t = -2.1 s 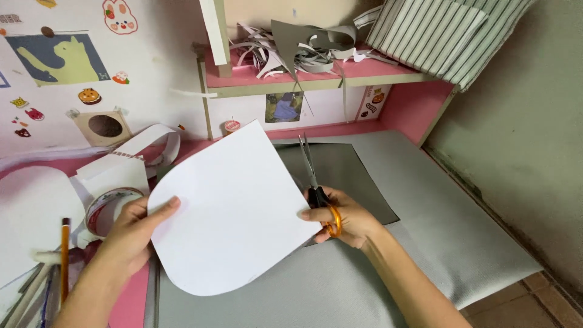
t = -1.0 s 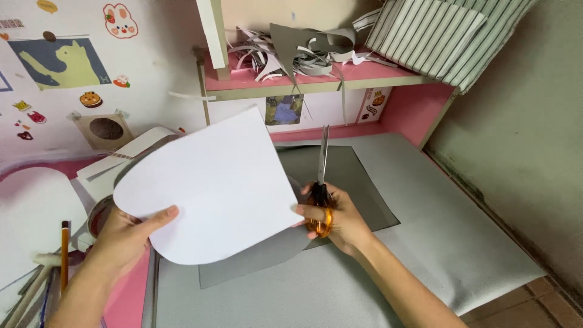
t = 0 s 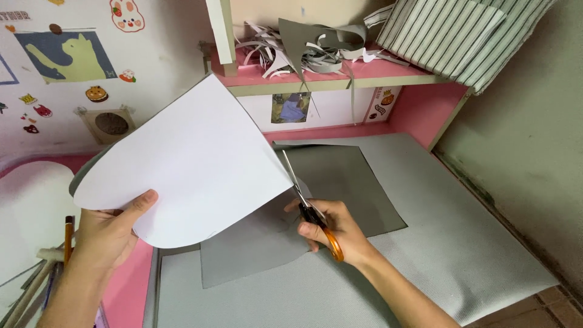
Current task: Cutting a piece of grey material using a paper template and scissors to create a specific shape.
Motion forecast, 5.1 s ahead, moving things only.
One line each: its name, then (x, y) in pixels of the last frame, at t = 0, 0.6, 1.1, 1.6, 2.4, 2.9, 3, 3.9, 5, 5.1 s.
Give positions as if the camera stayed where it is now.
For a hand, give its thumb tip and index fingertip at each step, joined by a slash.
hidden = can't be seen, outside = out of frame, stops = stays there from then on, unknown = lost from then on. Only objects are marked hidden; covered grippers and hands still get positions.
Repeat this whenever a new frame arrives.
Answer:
white paper template backed with grey material: (185, 169) (184, 167) (180, 162) stops
left hand: (152, 196)/(131, 161) (151, 196)/(128, 157) (149, 195)/(126, 159) (165, 221)/(149, 171) (163, 216)/(149, 167) (163, 218)/(149, 167) (164, 218)/(155, 178) (163, 216)/(151, 168) (165, 214)/(153, 172) (165, 215)/(154, 177)
right hand: (297, 228)/(288, 217) (292, 227)/(288, 217) (288, 226)/(295, 224) (287, 223)/(298, 229) (303, 232)/(291, 230) (305, 239)/(290, 232) (306, 238)/(289, 228) (291, 233)/(290, 225) (285, 226)/(297, 231) (286, 226)/(298, 231)

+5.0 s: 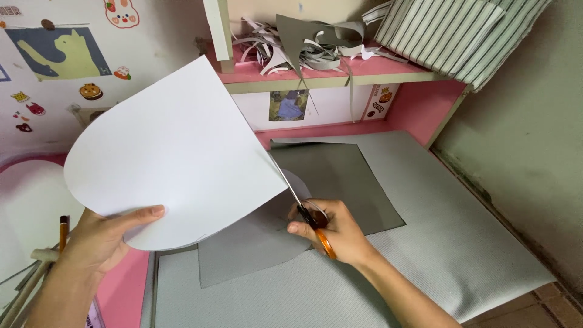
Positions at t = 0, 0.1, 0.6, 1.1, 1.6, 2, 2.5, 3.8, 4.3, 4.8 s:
white paper template backed with grey material: (174, 159) (174, 158) (175, 159) (183, 164) (182, 164) (189, 167) (187, 166) (197, 173) (194, 172) (207, 181)
left hand: (162, 214)/(149, 171) (162, 215)/(150, 177) (162, 213)/(147, 173) (168, 219)/(160, 185) (166, 219)/(155, 178) (169, 219)/(160, 176) (169, 221)/(161, 180) (176, 225)/(169, 184) (173, 223)/(165, 185) (181, 230)/(176, 187)
right hand: (285, 226)/(297, 230) (285, 226)/(297, 230) (287, 227)/(297, 229) (284, 226)/(299, 230) (281, 225)/(300, 234) (287, 222)/(305, 231) (288, 219)/(311, 233) (291, 221)/(299, 229) stops

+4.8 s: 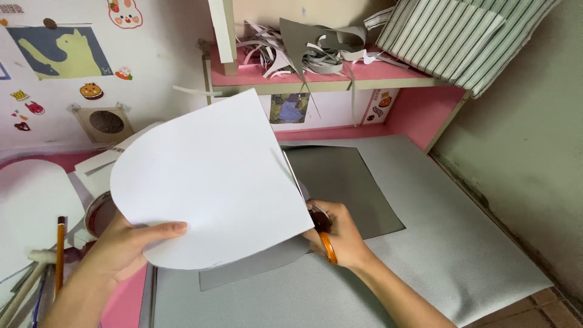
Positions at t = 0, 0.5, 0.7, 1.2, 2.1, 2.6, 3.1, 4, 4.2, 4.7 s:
white paper template backed with grey material: (210, 183) (211, 184) (210, 184) (225, 195) (230, 199) (235, 202) (235, 201) (244, 213) (243, 212) (248, 219)
orange and black handled scissors: (312, 212) (313, 211) (313, 210) (318, 208) (319, 208) (320, 206) (320, 205) (323, 202) stops
left hand: (184, 233)/(177, 189) (186, 232)/(182, 191) (184, 232)/(183, 194) (195, 240)/(197, 198) (197, 240)/(199, 201) (201, 243)/(205, 202) (196, 223)/(195, 199) (210, 232)/(212, 211) (208, 232)/(212, 207) (210, 235)/(215, 214)
right hand: (296, 227)/(305, 230) (305, 228)/(315, 231) (304, 227)/(314, 231) (300, 223)/(302, 226) (296, 225)/(302, 224) (304, 219)/(311, 224) (310, 222)/(317, 224) (312, 215)/(314, 218) stops

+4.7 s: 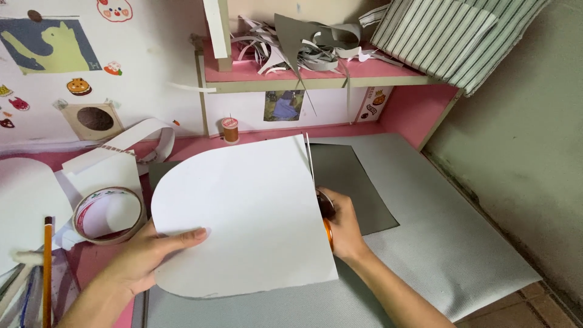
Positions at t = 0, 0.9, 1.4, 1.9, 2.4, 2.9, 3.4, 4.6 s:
white paper template backed with grey material: (244, 218) (244, 220) (245, 230) (246, 228) (244, 224) (232, 203) (239, 214) (218, 190)
left hand: (205, 234)/(210, 213) (205, 237)/(210, 210) (208, 240)/(211, 211) (209, 240)/(208, 211) (204, 237)/(207, 212) (190, 219)/(189, 189) (208, 232)/(202, 200) (186, 213)/(175, 176)
right hand: (305, 213)/(313, 217) (308, 212)/(331, 214) (308, 209)/(327, 214) (309, 207)/(330, 213) (312, 196)/(326, 213) (305, 210)/(318, 229) (305, 213)/(309, 219) (306, 231)/(309, 222)

